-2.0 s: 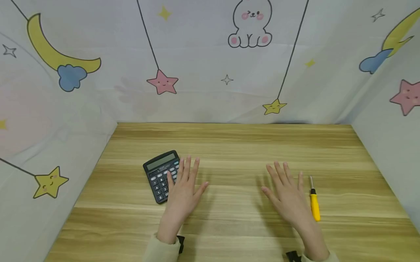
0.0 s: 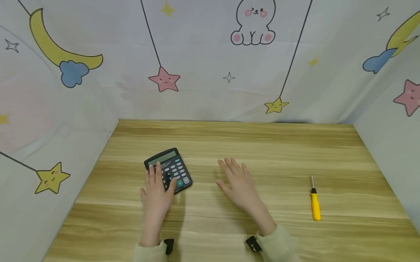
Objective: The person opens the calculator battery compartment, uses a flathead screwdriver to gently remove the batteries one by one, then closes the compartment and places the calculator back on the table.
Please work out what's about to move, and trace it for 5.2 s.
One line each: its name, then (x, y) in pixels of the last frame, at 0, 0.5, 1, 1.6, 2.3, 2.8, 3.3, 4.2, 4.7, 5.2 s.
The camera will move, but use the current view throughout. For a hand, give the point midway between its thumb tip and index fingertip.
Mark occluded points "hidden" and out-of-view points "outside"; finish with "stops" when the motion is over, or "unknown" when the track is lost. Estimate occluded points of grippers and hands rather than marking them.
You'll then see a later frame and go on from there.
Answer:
left hand: (164, 169) (153, 168) (148, 166) (148, 168) (147, 172) (149, 172) (154, 174) (154, 174) (151, 173) (150, 173)
right hand: (214, 169) (203, 166) (195, 164) (188, 165) (184, 165) (179, 164) (181, 162) stops

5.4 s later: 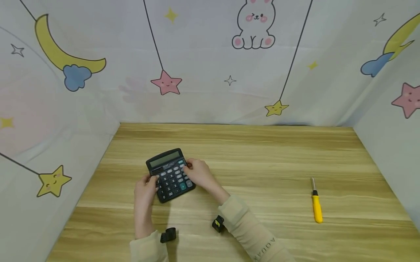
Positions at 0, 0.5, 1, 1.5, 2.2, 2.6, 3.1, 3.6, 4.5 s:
black calculator: (171, 175) (169, 174) (170, 172) (170, 170) (168, 168) stops
left hand: (150, 174) (147, 174) (148, 172) (148, 171) (147, 169) (146, 168) (146, 162) (146, 162) (148, 164)
right hand: (181, 163) (180, 162) (180, 161) (182, 159) (180, 155) stops

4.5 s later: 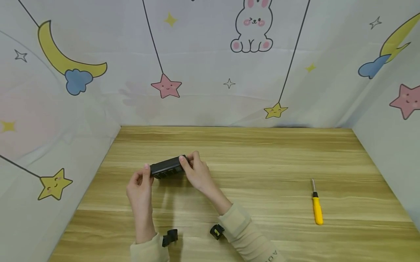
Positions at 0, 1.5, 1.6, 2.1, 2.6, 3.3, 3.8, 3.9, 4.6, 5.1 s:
black calculator: (169, 167) (169, 172) (170, 172) (173, 175) (174, 178) stops
left hand: (149, 167) (153, 172) (154, 173) (156, 176) (157, 179) (160, 183) stops
right hand: (180, 158) (179, 157) (180, 158) (180, 165) (180, 169) (181, 173) stops

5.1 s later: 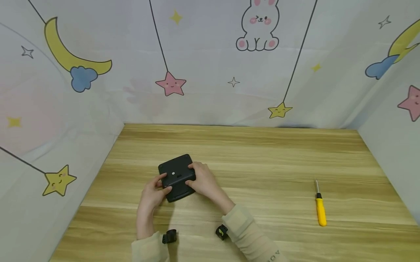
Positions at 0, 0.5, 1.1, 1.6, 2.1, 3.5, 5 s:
right hand: (184, 173) (180, 175) (176, 177) stops

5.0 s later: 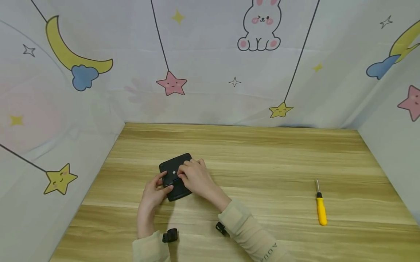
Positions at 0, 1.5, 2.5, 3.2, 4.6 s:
black battery cover: (179, 180) (197, 169) (202, 171) (208, 173) (211, 174)
right hand: (176, 175) (193, 167) (201, 166) (207, 168) (210, 168)

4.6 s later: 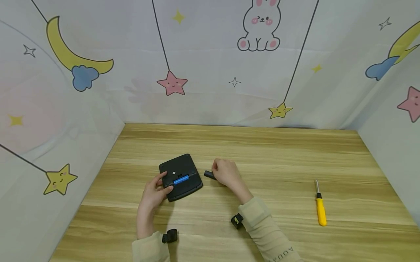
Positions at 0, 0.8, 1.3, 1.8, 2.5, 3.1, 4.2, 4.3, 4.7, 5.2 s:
right hand: (210, 168) (212, 168) (215, 169) (219, 171) (229, 173) (240, 177) (271, 181) (274, 181) (287, 182) (303, 187)

